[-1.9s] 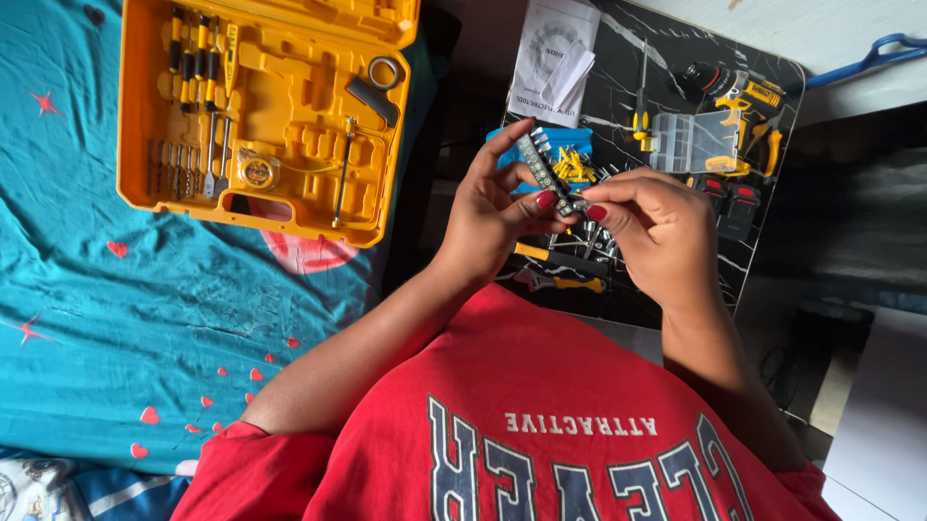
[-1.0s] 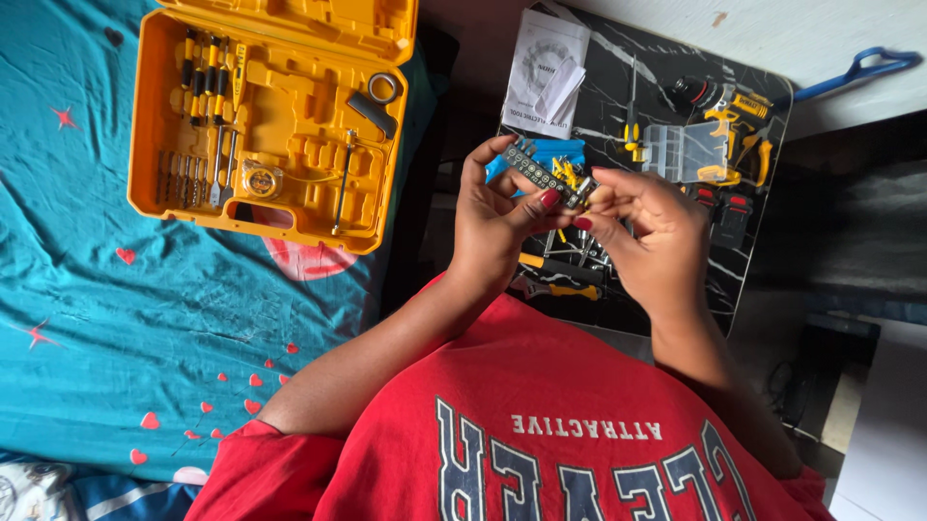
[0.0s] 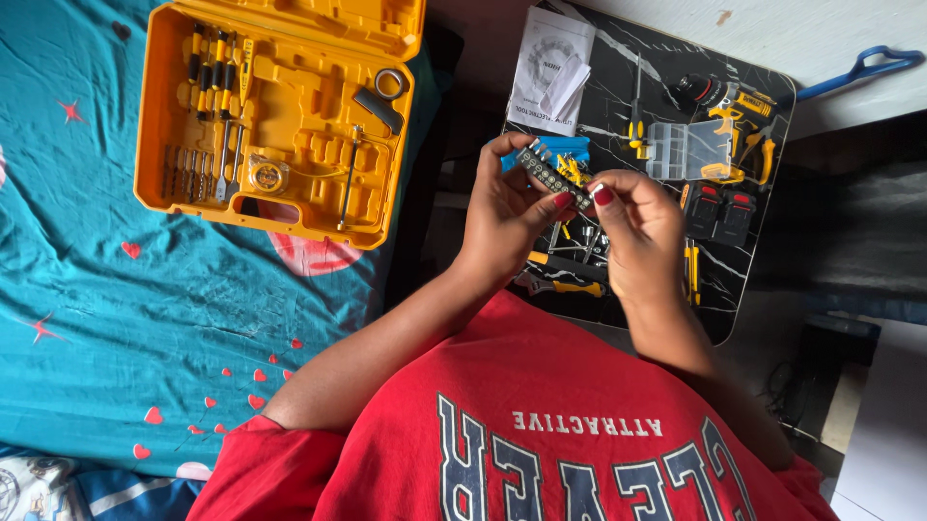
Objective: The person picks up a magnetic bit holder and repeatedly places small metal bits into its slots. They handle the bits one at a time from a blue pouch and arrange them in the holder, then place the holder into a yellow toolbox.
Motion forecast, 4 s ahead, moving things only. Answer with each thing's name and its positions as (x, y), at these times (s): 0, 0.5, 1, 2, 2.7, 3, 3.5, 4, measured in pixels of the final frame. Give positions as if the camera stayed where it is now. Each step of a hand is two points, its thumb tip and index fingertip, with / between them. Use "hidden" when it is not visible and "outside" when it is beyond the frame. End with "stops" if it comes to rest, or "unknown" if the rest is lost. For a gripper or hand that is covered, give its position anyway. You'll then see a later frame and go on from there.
black bit holder strip: (555, 179) (521, 175) (501, 165) (513, 168) (514, 172) (521, 176) (528, 190) (523, 207)
small metal bit: hidden hidden hidden (552, 173) (554, 178) (555, 181) (563, 193) (554, 208)
left hand: (564, 196)/(532, 141) (535, 178)/(525, 154) (512, 174)/(508, 142) (523, 172)/(512, 156) (526, 177)/(518, 159) (525, 179)/(527, 166) (533, 192)/(532, 180) (533, 212)/(524, 197)
right hand: (602, 195)/(598, 185) (563, 181)/(560, 179) (577, 182)/(569, 176) (538, 199)/(556, 160) (539, 194)/(558, 167) (538, 208)/(570, 152) (555, 208)/(571, 169) (550, 227)/(561, 191)

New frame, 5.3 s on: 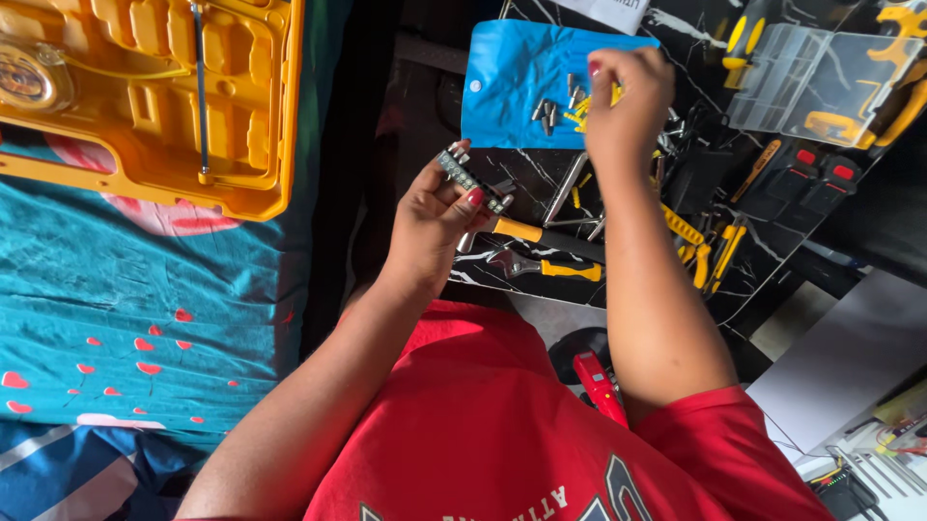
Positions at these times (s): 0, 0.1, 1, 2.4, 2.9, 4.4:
black bit holder strip: (471, 182) (469, 181) (463, 178) (476, 177) (525, 232) (604, 455)
small metal bit: hidden hidden hidden hidden (600, 157) outside
left hand: (479, 193)/(466, 146) (476, 192)/(466, 151) (471, 186)/(468, 157) (483, 186)/(479, 155) (522, 244)/(530, 216) (588, 466)/(612, 417)
right hand: (598, 69)/(595, 60) (609, 65)/(613, 53) (574, 95)/(583, 98) (565, 125)/(571, 116) (611, 150)/(617, 141) outside/(692, 512)

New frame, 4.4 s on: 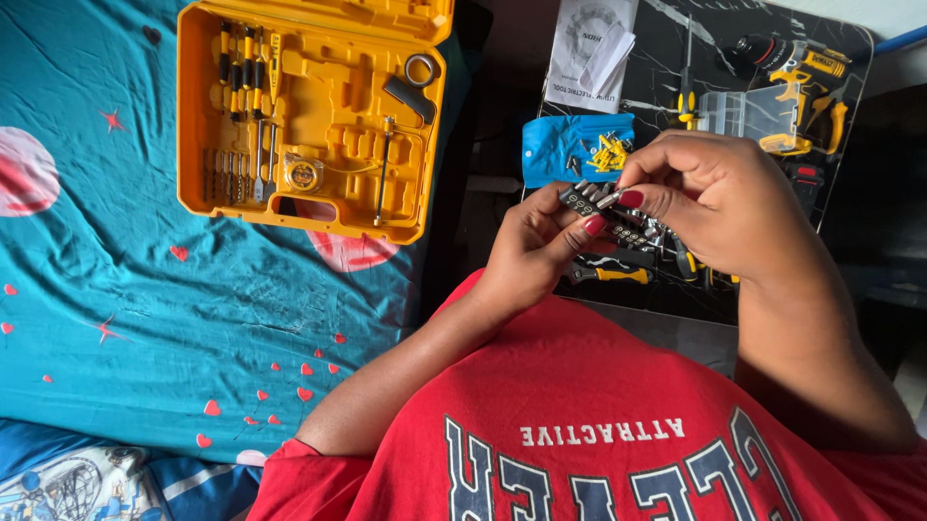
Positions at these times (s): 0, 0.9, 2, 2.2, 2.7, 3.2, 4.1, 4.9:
black bit holder strip: (604, 220) (605, 213) (596, 210) (600, 211) (602, 215) (603, 217) (589, 206) (577, 195)
small metal bit: (608, 200) (604, 193) (595, 191) (596, 197) (591, 194) (593, 197) (586, 190) (577, 177)
left hand: (595, 221)/(602, 200) (592, 216)/(600, 192) (582, 212)/(593, 191) (587, 216)/(595, 196) (588, 220)/(574, 203) (590, 223)/(578, 206) (578, 211)/(566, 198) (567, 199)/(556, 182)
right hand: (630, 196)/(627, 184) (631, 181)/(620, 164) (618, 185)/(613, 167) (610, 196)/(607, 183) (605, 198)/(605, 191) (602, 205)/(603, 192) (596, 179)/(609, 170) (595, 174)/(583, 165)

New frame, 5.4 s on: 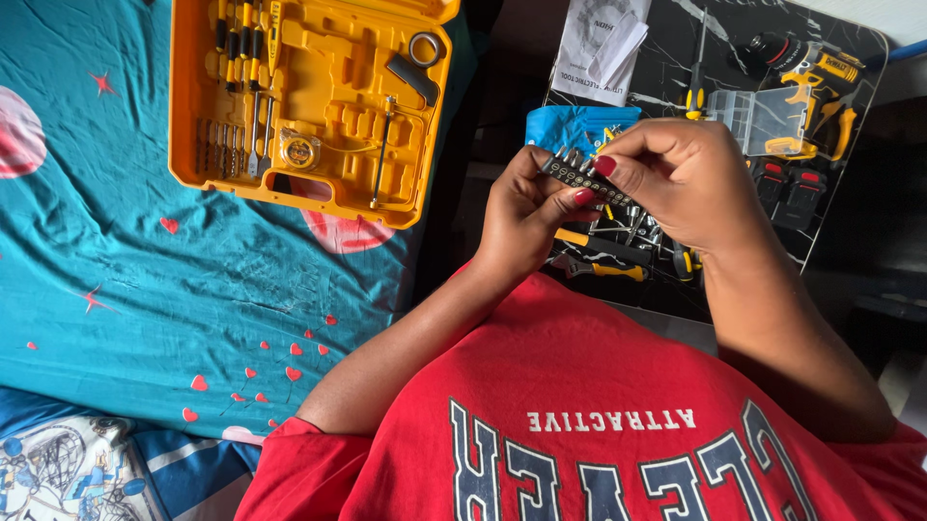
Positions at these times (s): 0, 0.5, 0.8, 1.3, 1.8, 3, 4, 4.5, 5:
black bit holder strip: (589, 185) (581, 184) (568, 175) (567, 175) (577, 180) (548, 196) (554, 207) stops
small metal bit: (588, 166) (580, 165) (565, 160) hidden hidden hidden hidden hidden hidden
left hand: (579, 188)/(564, 174) (575, 189)/(560, 175) (565, 180)/(548, 169) (566, 180)/(548, 169) (574, 186)/(556, 176) (548, 194)/(542, 190) (550, 203)/(544, 205) stops
right hand: (604, 166)/(600, 164) (596, 169)/(590, 166) (650, 137)/(628, 136) (614, 183)/(616, 173) (625, 187)/(631, 173) (719, 127)/(741, 122) (599, 173)/(609, 161) (602, 168)/(611, 164) (601, 160)/(607, 152)

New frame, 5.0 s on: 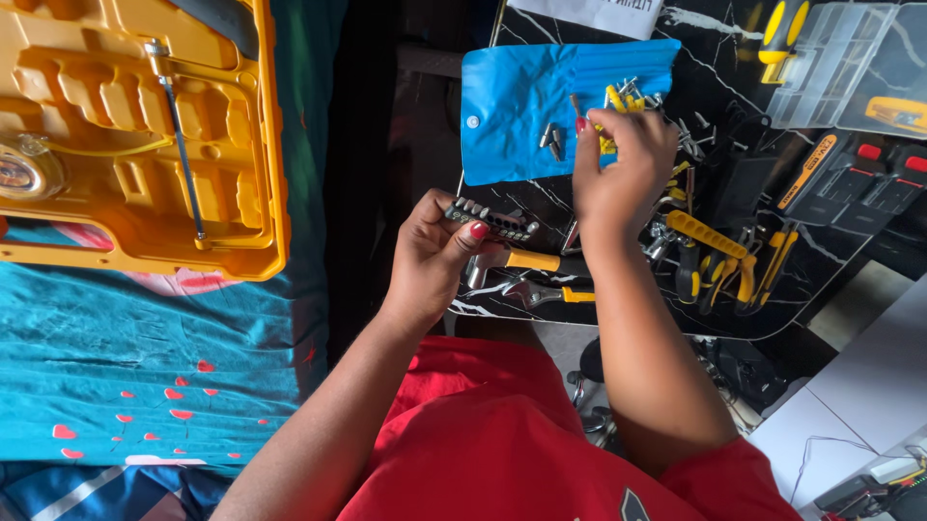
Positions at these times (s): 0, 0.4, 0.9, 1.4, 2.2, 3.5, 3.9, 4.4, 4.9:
black bit holder strip: (488, 223) (489, 231) (549, 297) (571, 448) (553, 515) (532, 481) (527, 485) (533, 497) (527, 461)
small metal bit: (533, 227) (533, 234) (599, 342) hidden hidden hidden hidden hidden hidden
small metal bit: (575, 104) (587, 109) (589, 273) outside outside outside outside outside outside
left hand: (481, 221)/(472, 218) (480, 226)/(472, 223) (535, 301)/(549, 244) (555, 469)/(601, 409) outside/(532, 479) (527, 500)/(488, 458) (524, 506)/(488, 464) (531, 516)/(500, 474) (525, 483)/(492, 437)
right hand: (578, 129)/(590, 118) (589, 120)/(598, 117) (625, 294)/(619, 284) outside outside outside outside outside outside

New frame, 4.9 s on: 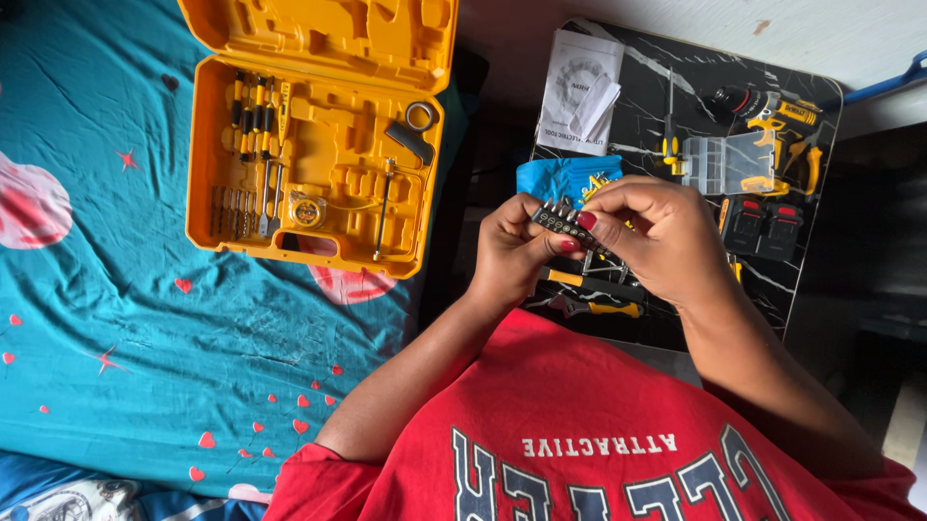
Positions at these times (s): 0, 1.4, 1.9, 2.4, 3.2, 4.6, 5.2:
black bit holder strip: (566, 230) (565, 222) (549, 224) (525, 229) (534, 245) (544, 241) (588, 234)
small metal bit: hidden (600, 212) (577, 211) (549, 218) (556, 235) (570, 232) (627, 229)
small metal bit: hidden (554, 213) (539, 216) (517, 221) (526, 238) (535, 233) (581, 220)
small metal bit: (572, 217) (562, 213) (545, 215) (522, 221) (531, 238) (541, 234) (589, 221)
small metal bit: (568, 199) (568, 199) (568, 199) (568, 199) (568, 199) (579, 202) (634, 207)
left hand: (567, 237)/(552, 227) (564, 225)/(547, 217) (550, 227)/(533, 223) (528, 233)/(513, 231) (535, 248)/(522, 246) (544, 245)/(529, 241) (589, 243)/(572, 231)
right hand: (586, 221)/(586, 219) (621, 213)/(607, 204) (613, 214)/(610, 208) (601, 219)/(603, 214) (589, 209)/(585, 198) (588, 202)/(587, 193) (644, 201)/(635, 198)

